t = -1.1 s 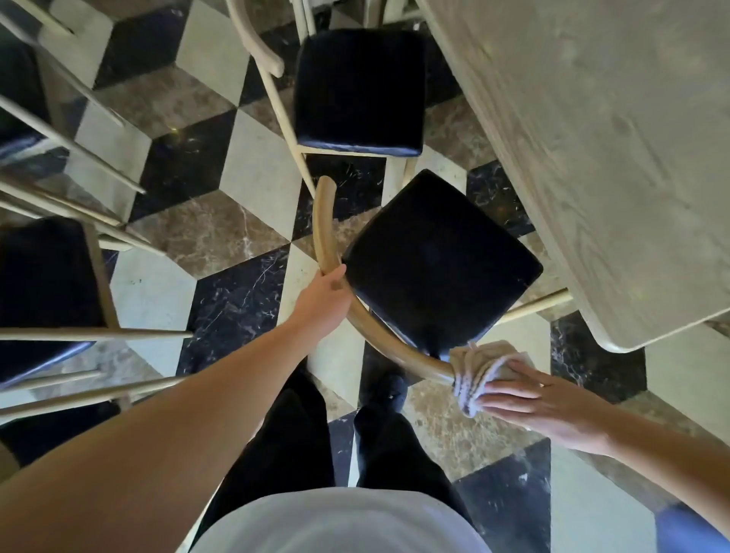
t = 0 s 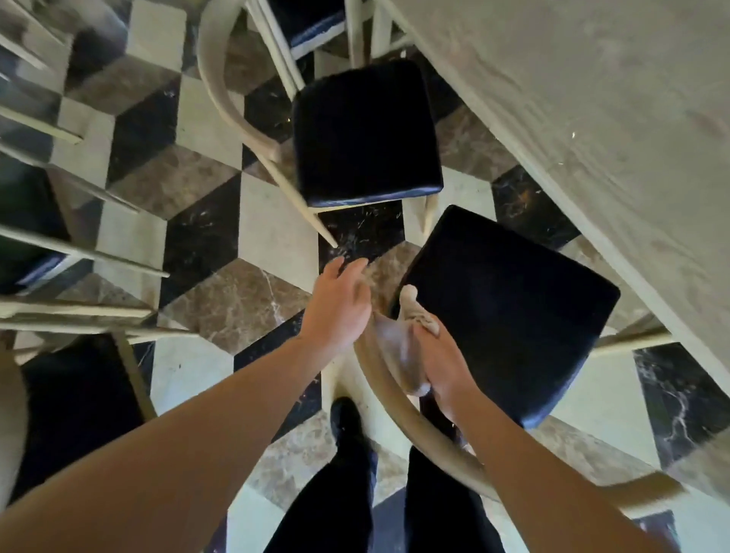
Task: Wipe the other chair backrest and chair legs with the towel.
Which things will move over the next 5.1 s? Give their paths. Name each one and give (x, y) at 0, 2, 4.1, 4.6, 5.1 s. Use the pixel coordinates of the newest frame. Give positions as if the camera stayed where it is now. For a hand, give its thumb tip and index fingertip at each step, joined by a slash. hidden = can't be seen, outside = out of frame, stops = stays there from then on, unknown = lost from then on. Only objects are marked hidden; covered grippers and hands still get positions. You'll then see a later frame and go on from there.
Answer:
small white towel: (401, 342) hidden hidden (528, 439) (572, 447)
left hand: (361, 281)/(364, 262) (396, 280)/(394, 258) (581, 448)/(546, 427) (576, 441)/(543, 390) (585, 447)/(545, 397)
right hand: (409, 318)/(399, 303) (358, 327)/(359, 319) unknown

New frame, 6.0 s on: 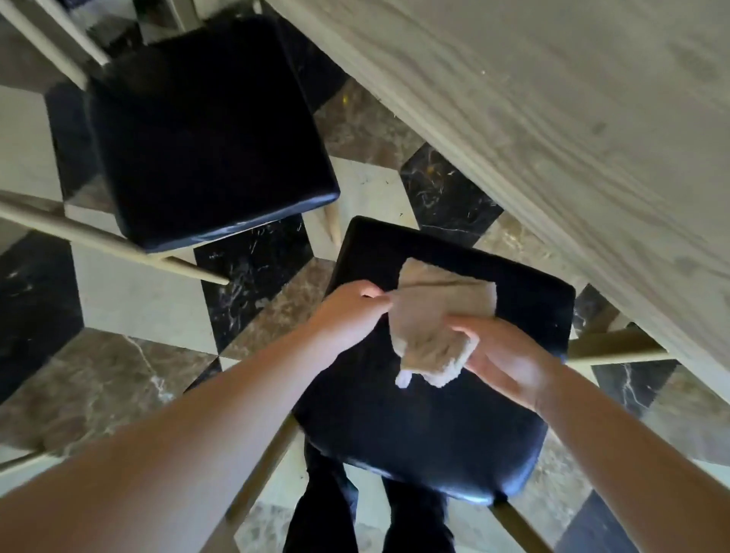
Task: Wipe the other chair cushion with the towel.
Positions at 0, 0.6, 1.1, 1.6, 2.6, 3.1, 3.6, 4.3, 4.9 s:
small white towel: (439, 319) (397, 242) (344, 418) (380, 447) (381, 362) (382, 323) (431, 412) (490, 390) (434, 348)
left hand: (390, 301)/(390, 301) (319, 224)/(333, 252) (341, 275)/(360, 242) (354, 269)/(358, 257) (373, 275)/(354, 261) (359, 268)/(354, 264) (355, 382)/(373, 298) (347, 374)/(377, 295) (379, 305)/(377, 273)
right hand: (440, 323)/(421, 320) (374, 260)/(392, 220) (356, 469)/(328, 409) (391, 456)/(368, 458) unknown

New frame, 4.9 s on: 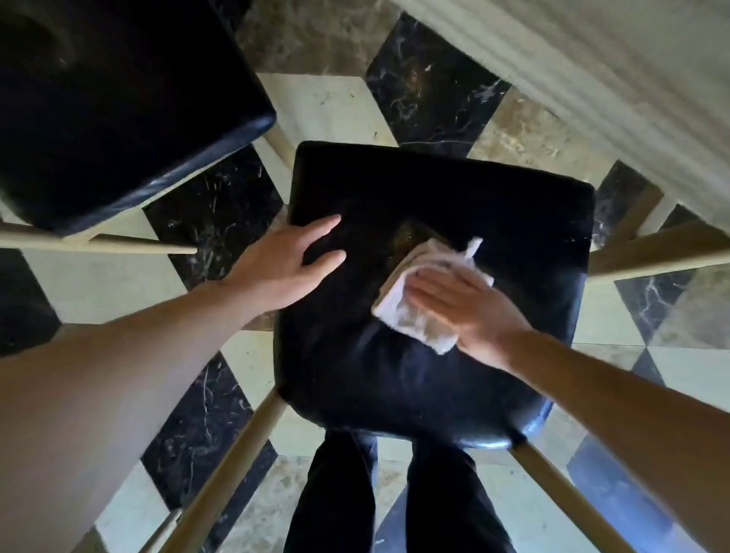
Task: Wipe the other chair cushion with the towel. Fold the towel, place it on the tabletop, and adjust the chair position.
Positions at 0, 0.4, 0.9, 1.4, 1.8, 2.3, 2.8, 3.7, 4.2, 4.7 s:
small white towel: (428, 292) (340, 220) (479, 387) (406, 201) (473, 375) (365, 284) (442, 292) hidden outside outside
left hand: (345, 255)/(339, 212) (287, 163)/(303, 170) (330, 214)/(326, 198) (320, 195)/(313, 184) (334, 224)/(327, 214) (318, 285)/(333, 232) (407, 290)/(371, 281) unknown
right hand: (461, 310)/(414, 283) (315, 254)/(319, 196) (515, 383)/(457, 383) (376, 228)/(406, 182) (519, 388)/(457, 362) (338, 318)/(350, 261) (477, 340)/(446, 319) unknown

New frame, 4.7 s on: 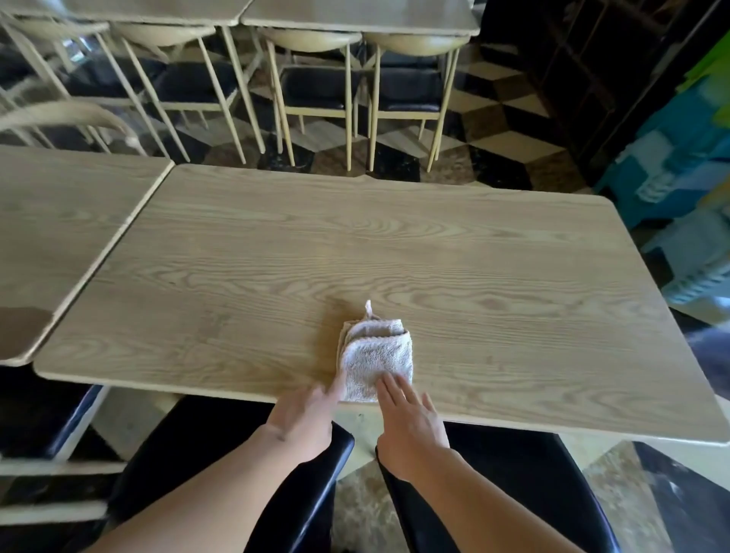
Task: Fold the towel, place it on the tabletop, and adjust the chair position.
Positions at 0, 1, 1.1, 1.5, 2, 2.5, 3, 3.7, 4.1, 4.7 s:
wooden chair with black cushion: (228, 473) (232, 480) (233, 481) (239, 478) (239, 486) (240, 478) (246, 466) (253, 457) (249, 444) (259, 434)
left hand: (327, 409)/(345, 356) outside outside outside (5, 509)/outside (9, 512)/(13, 504) (56, 483)/(56, 474) (100, 455)/(93, 463) (102, 442)/(86, 461) outside
right hand: (389, 425)/(381, 368) outside outside outside outside outside outside (307, 493)/(317, 498) (302, 489)/(306, 494) outside

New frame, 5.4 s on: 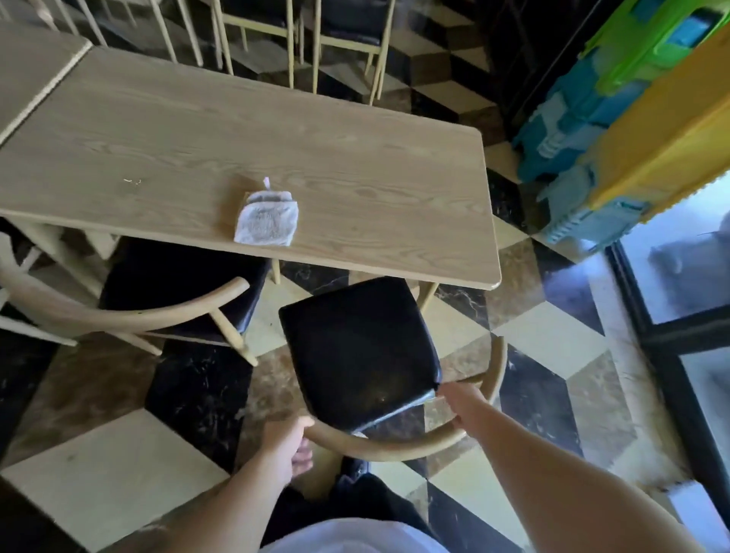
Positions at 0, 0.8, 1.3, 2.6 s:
wooden chair with black cushion: (360, 356) (371, 355) (361, 346) (359, 334)
left hand: (313, 428)/(307, 435) (341, 422)/(333, 428) (309, 353)/(295, 352) (293, 300)/(284, 304)
right hand: (443, 394)/(444, 400) (480, 372)/(484, 372) (452, 366)/(453, 373) (436, 332)/(439, 345)

